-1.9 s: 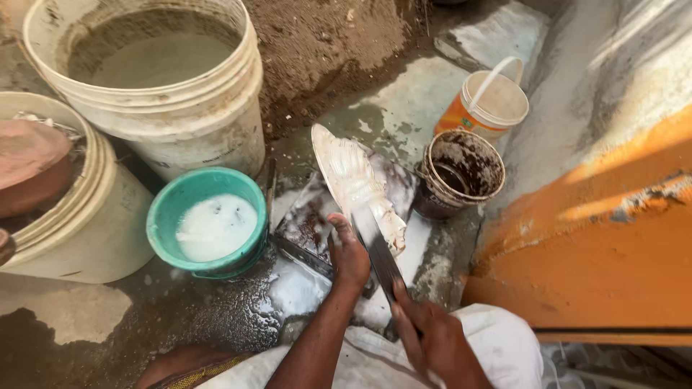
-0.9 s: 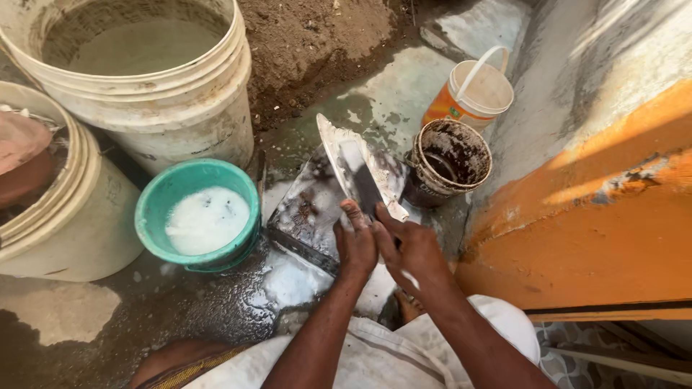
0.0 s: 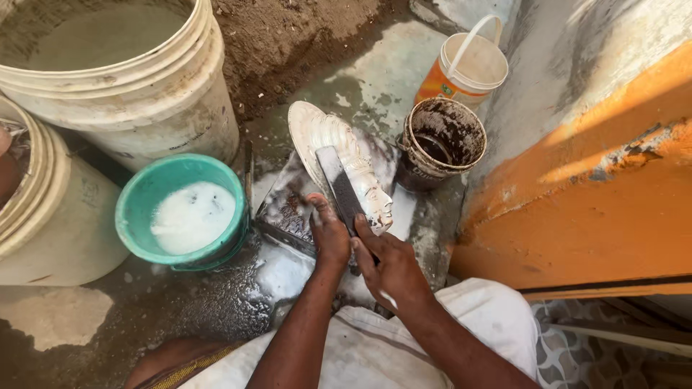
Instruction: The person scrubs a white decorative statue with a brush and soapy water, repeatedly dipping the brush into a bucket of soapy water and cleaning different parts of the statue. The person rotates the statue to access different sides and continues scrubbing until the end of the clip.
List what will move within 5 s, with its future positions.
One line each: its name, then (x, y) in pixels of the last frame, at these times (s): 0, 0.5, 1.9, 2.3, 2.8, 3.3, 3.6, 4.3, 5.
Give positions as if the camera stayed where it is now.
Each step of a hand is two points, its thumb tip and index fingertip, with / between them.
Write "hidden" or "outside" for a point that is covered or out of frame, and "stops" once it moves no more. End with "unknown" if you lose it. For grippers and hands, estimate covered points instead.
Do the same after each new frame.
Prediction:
silvery-white deity face statue: (342, 166) (343, 195) (343, 204) (348, 208) (346, 213) stops
black-handled scrub brush: (344, 197) (372, 274) (430, 193) (432, 186) (435, 185) (452, 182) (306, 164) (275, 180) (378, 222)
left hand: (313, 209)/(328, 209) (307, 204)/(316, 203) (290, 193)/(316, 201) (315, 203)/(308, 198) (303, 195)/(293, 194) (226, 197)/(224, 185) (188, 216)/(179, 194) (167, 234)/(142, 206) (285, 264)/(263, 248)
right hand: (369, 278)/(368, 254) (376, 297)/(373, 266) (426, 225)/(438, 204) (428, 220)/(440, 201) (432, 219)/(444, 201) (440, 226)/(458, 196) (345, 197)/(330, 165) (308, 201)/(302, 181) (386, 264)/(392, 231)

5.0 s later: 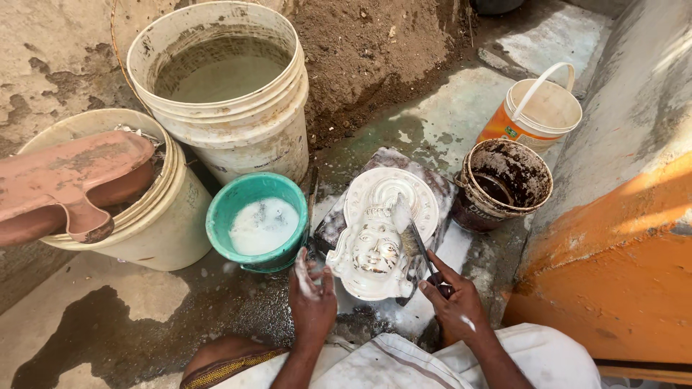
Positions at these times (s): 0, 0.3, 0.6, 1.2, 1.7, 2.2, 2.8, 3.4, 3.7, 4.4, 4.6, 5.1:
black-handled scrub brush: (416, 243) (416, 243) (458, 224) (471, 212) (459, 218) (434, 232) (416, 197) (410, 184) (450, 212) (419, 239) (415, 219) (435, 203)
left hand: (324, 272)/(306, 255) (333, 254)/(331, 257) (330, 255)/(321, 253) (402, 270)/(361, 221) (402, 262)/(374, 212) (413, 248)/(387, 196) (414, 245)/(399, 190) (420, 246)/(392, 191) (422, 220)/(406, 185) (406, 198)/(413, 176) (405, 206)/(410, 179) (414, 203)/(414, 186)
right hand: (420, 286)/(430, 255) (421, 282)/(429, 256) (456, 260)/(459, 240) (472, 253)/(476, 231) (459, 255)/(465, 233) (435, 264)/(449, 240) (423, 230)/(429, 218) (415, 217)/(424, 204) (451, 232)/(453, 228) (428, 222)/(433, 213) (431, 248)/(434, 242) (430, 208)/(434, 208)

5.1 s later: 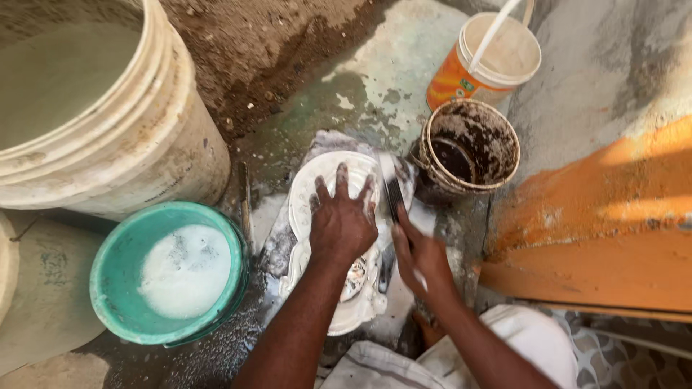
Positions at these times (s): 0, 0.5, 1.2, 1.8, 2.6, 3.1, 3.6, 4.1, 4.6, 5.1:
silvery-white deity face statue: (338, 239) (336, 235) (339, 239) (327, 230) (316, 220) (314, 216) (325, 229) (318, 222) (345, 224) (325, 205)
black-handled scrub brush: (394, 198) (392, 229) (396, 241) (450, 249) (403, 228) (400, 199) (406, 272) (404, 206) (456, 266) (386, 224)
left hand: (368, 205)/(364, 178) (369, 197)/(369, 169) (372, 210)/(326, 155) (345, 244)/(371, 196) (390, 255)/(386, 197) (390, 257)/(386, 201) (389, 253)/(387, 196) (385, 261)/(385, 200) (376, 299)/(401, 240) (365, 225)/(348, 220)
right hand: (389, 209)/(393, 200) (393, 245)/(400, 226) (397, 263)/(400, 235) (448, 300)/(461, 262) (409, 247)/(414, 231) (399, 235)/(399, 223) (409, 269)/(413, 247) (403, 245)/(408, 224) (456, 317)/(469, 281) (390, 268)/(393, 242)

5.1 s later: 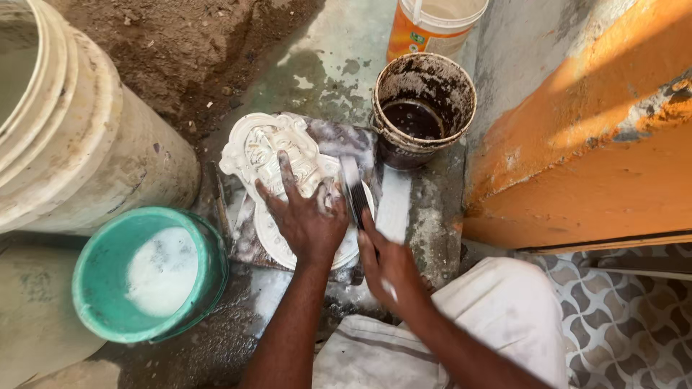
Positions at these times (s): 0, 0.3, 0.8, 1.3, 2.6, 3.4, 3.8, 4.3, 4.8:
silvery-white deity face statue: (296, 191) (295, 199) (302, 190) (304, 198) (306, 192) (303, 198) (305, 202) (305, 242) (313, 229)
black-handled scrub brush: (356, 201) (357, 208) (358, 181) (370, 218) (362, 201) (361, 230) (452, 235) (392, 251) (280, 235)
left hand: (337, 204)/(322, 203) (332, 192)/(303, 170) (340, 204)/(308, 173) (338, 199)/(302, 165) (333, 208)/(307, 172) (328, 191)/(311, 168) (365, 224)/(314, 193) (315, 298)/(270, 212) (326, 260)/(265, 237)
right hand: (363, 241)/(368, 218) (360, 240)/(367, 220) (363, 215)/(372, 196) (373, 235)/(366, 207) (361, 250)/(368, 231) (359, 261)/(365, 224) (443, 290)/(464, 247) (405, 303)/(411, 252) (326, 285)/(311, 251)

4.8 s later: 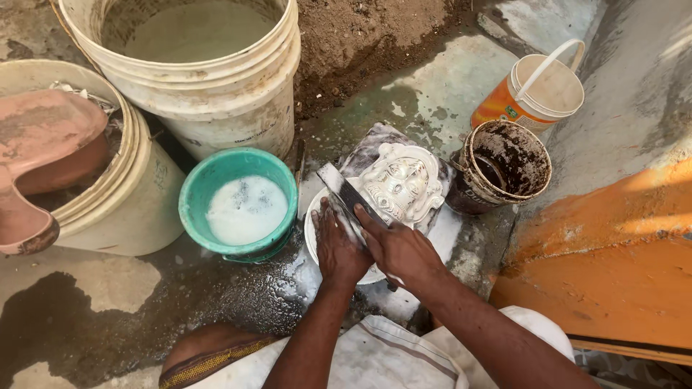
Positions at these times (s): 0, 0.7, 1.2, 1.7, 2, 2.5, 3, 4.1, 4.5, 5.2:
black-handled scrub brush: (355, 201) (360, 236) (353, 207) (393, 235) (379, 241) (354, 183) (375, 242) (455, 218) (372, 224) (456, 224)
left hand: (373, 241)/(334, 200) (376, 232)/(323, 205) (382, 244)/(333, 208) (389, 248)/(344, 201) (383, 241)/(337, 201) (394, 252)/(343, 208) (373, 228)/(333, 201) (395, 247)/(343, 202) (388, 250)/(344, 199) (377, 246)/(326, 197)
right hand: (381, 255)/(375, 224) (386, 278)/(371, 243) (386, 256)/(378, 227) (399, 266)/(395, 232) (389, 269)/(385, 235) (381, 221)/(379, 196) (378, 264)/(369, 225) (466, 276)/(462, 248) (389, 258)/(382, 220) (445, 254)/(454, 224)

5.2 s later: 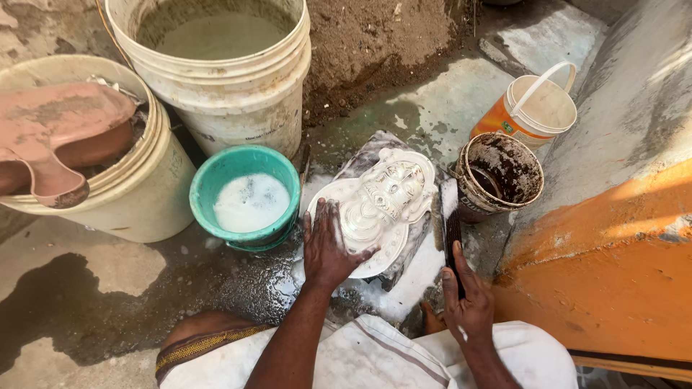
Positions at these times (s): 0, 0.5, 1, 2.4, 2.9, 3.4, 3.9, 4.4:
silvery-white deity face statue: (372, 212) (366, 209) (358, 186) (390, 159) (393, 159) (405, 160) (405, 167) (382, 159)
black-handled scrub brush: (452, 230) (473, 214) (459, 218) (424, 248) stops
left hand: (376, 250)/(331, 200) (310, 251)/(304, 243) (307, 177)/(292, 174) (390, 82)/(387, 80) (394, 80)/(389, 75) (405, 82)/(404, 76) (397, 83)/(398, 76) (372, 78)/(370, 75)
right hand: (440, 259)/(451, 230) (468, 241)/(480, 227) (459, 248)/(472, 230) (411, 254)/(409, 234) (403, 256)/(398, 237) (404, 257)/(395, 241) (408, 255)/(398, 245) (409, 257)/(401, 241)

